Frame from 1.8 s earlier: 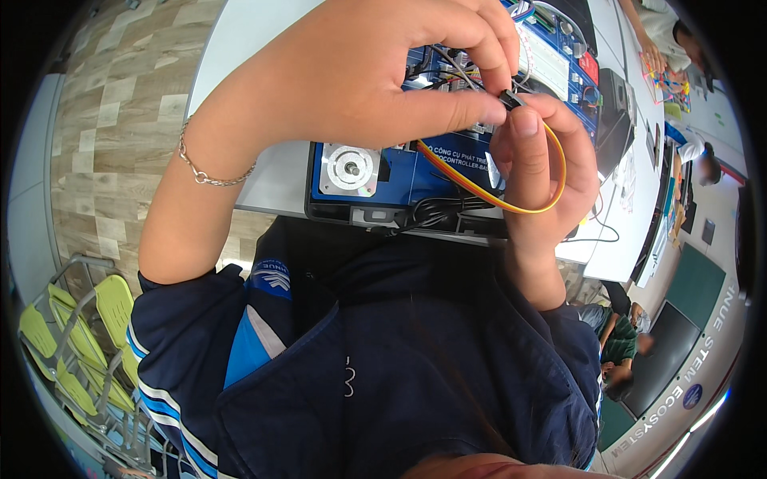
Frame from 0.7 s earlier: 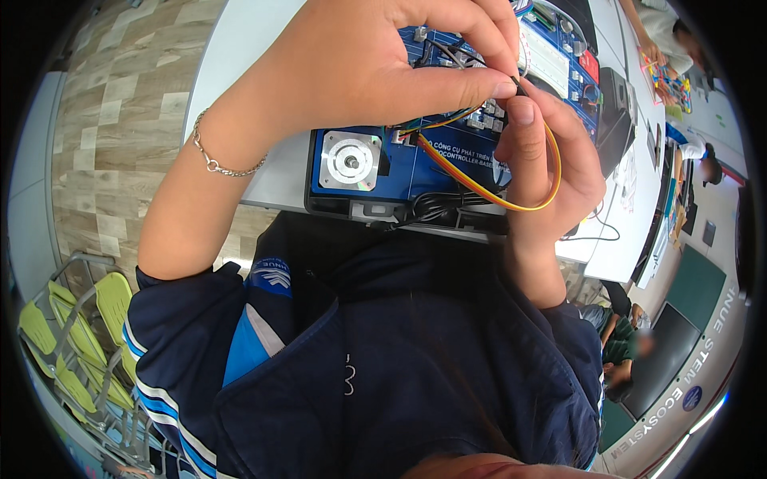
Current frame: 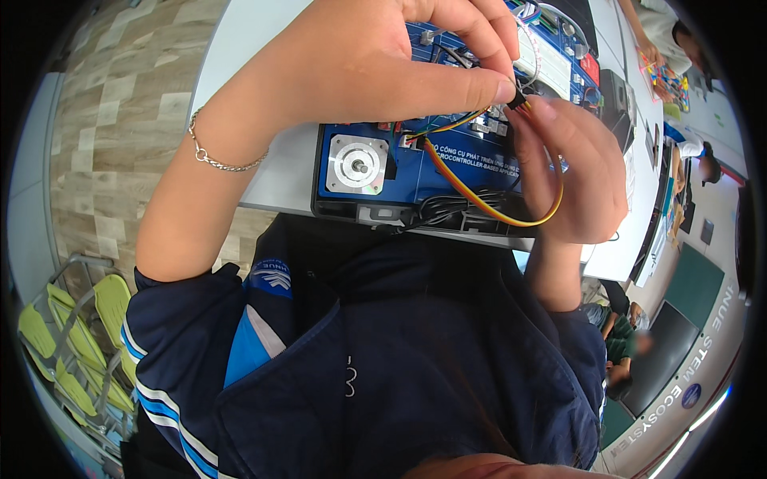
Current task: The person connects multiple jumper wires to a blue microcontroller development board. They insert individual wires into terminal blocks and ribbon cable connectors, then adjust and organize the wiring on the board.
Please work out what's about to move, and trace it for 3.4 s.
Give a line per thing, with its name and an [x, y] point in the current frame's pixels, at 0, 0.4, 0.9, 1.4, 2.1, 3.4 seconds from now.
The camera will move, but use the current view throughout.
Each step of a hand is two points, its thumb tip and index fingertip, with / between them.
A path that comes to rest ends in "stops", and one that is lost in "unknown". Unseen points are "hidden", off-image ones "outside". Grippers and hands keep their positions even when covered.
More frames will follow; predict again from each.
yellow-orange jumper wire strip: [513, 222] [525, 216] [522, 210] [519, 176] [526, 207] [517, 217]
left hand: [485, 99]/[490, 82] [499, 103]/[506, 79] [488, 26]/[482, 9] outside outside outside
right hand: [509, 110]/[534, 91] [510, 104]/[529, 84] [499, 132]/[502, 128] [473, 109]/[484, 120] [499, 136]/[498, 118] [497, 115]/[485, 108]

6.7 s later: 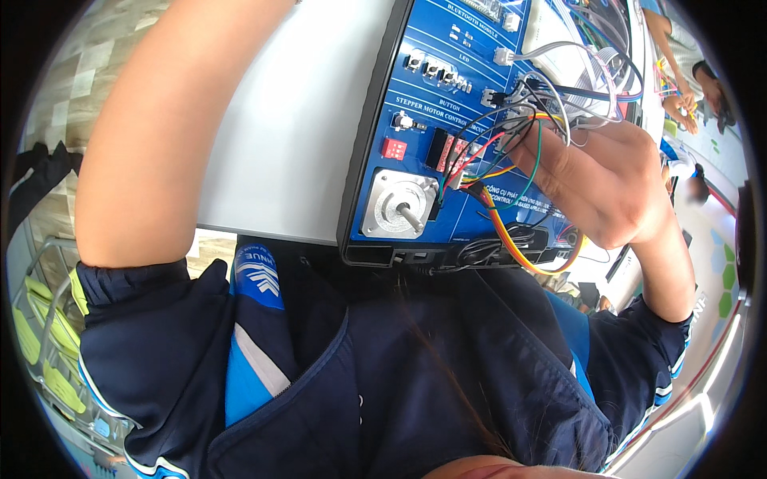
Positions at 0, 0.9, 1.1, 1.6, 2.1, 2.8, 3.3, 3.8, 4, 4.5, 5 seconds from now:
yellow-orange jumper wire strip: [544, 271] [566, 267] [572, 264] [509, 239] stops
wide rainbow ribbon cable: hidden hidden hidden hidden outside outside hidden hidden hidden hidden [653, 40]
right hand: [537, 162]/[532, 144] [556, 171]/[548, 149] [559, 170]/[550, 147] [595, 237]/[614, 233] [634, 212]/[643, 214] [609, 196]/[621, 195] [614, 201]/[625, 197] [614, 202]/[627, 197] [613, 202]/[623, 197] [619, 205]/[631, 196] unknown

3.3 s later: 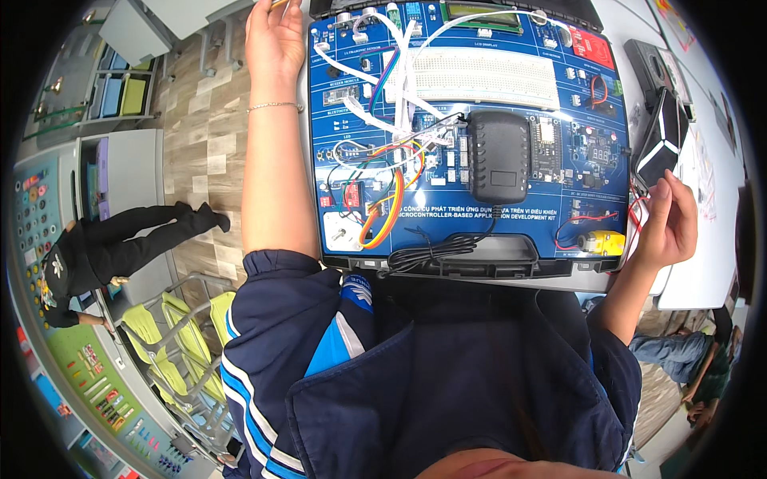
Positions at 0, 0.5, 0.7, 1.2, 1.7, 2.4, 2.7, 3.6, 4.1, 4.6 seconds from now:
wide rainbow ribbon cable: [280, 5] hidden hidden hidden outside outside outside [262, 27] stops
left hand: [261, 0]/outside [257, 1]/outside [255, 4]/outside outside outside outside outside outside outside outside

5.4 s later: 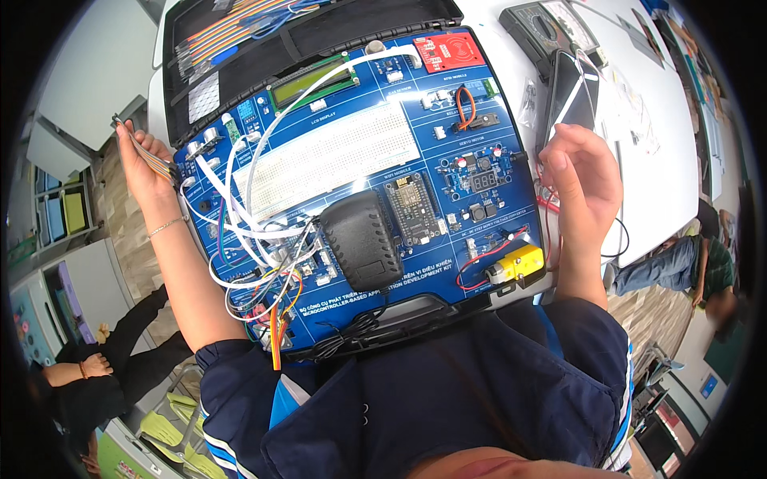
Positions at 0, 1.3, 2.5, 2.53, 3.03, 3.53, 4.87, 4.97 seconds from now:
wide rainbow ribbon cable: [149, 154] [149, 148] [172, 153] [175, 151] [186, 143] [183, 144] [172, 155] [175, 153]
left hand: [117, 131]/[130, 121] [125, 123]/[133, 118] [133, 127]/[138, 120] [133, 127]/[138, 120] [137, 123]/[146, 118] [139, 123]/[149, 118] [134, 130]/[143, 127] [133, 129]/[144, 127]
right hand: [548, 157]/[554, 122] [544, 151]/[546, 116] [552, 123]/[550, 100] [552, 123]/[550, 100] [556, 115]/[553, 94] [556, 114]/[552, 94] [550, 120]/[547, 96] [548, 117]/[545, 93]

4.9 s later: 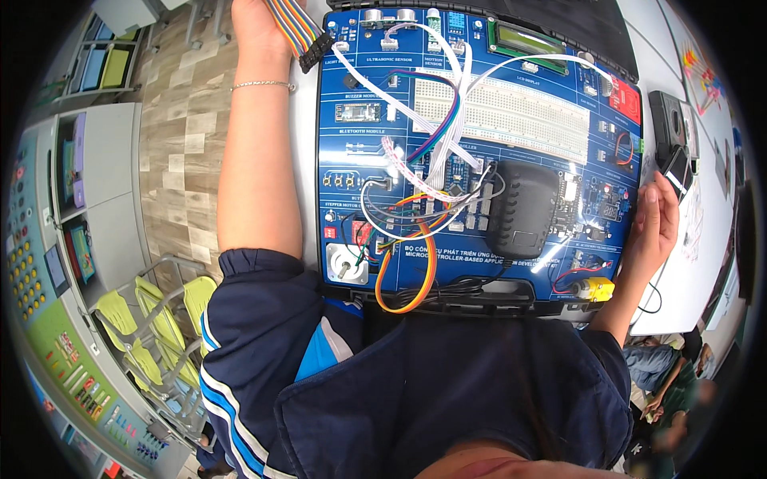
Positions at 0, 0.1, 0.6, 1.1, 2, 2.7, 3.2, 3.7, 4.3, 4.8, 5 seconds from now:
wide rainbow ribbon cable: [289, 18] [294, 18] [296, 25] [286, 19] [267, 13] [277, 18] [279, 12] [283, 13] [264, 13] [271, 12] [270, 10]
right hand: [651, 190]/[655, 170] [651, 187]/[655, 167] [654, 186]/[658, 167] [651, 186]/[657, 166] [637, 196]/[647, 174] [637, 198]/[647, 176] [639, 197]/[648, 175] [642, 194]/[649, 173] [639, 194]/[646, 173] [634, 198]/[640, 178] [633, 200]/[640, 180]

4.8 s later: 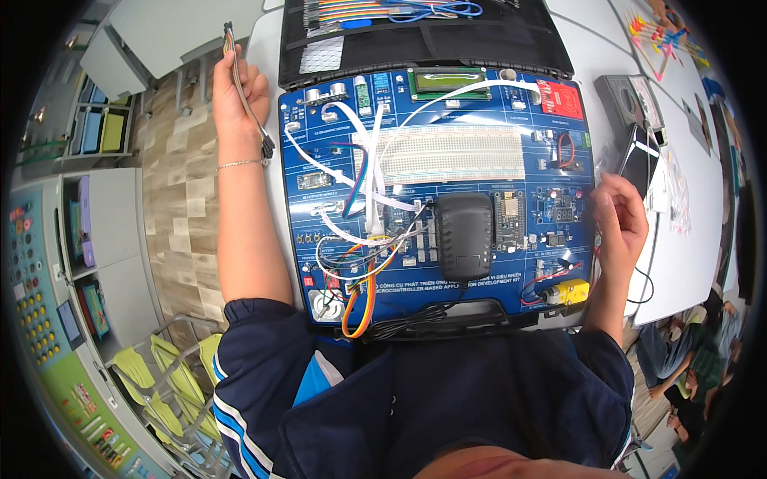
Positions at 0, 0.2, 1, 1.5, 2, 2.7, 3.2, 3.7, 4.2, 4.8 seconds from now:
wide rainbow ribbon cable: [242, 96] [240, 94] [231, 90] [242, 97] [241, 74] [182, 61] [182, 23] [236, 43] outside outside
left hand: [229, 50]/[239, 45] [228, 50]/[241, 39] [223, 49]/[235, 40] [218, 56]/[222, 52] [151, 36]/[157, 23] unknown
right hand: [598, 196]/[601, 174] [596, 199]/[600, 176] [602, 216]/[608, 194] [611, 206]/[621, 175] [632, 183]/[634, 154] [495, 122]/[472, 96] [595, 9]/outside [405, 10]/outside [458, 26]/outside [441, 33]/outside

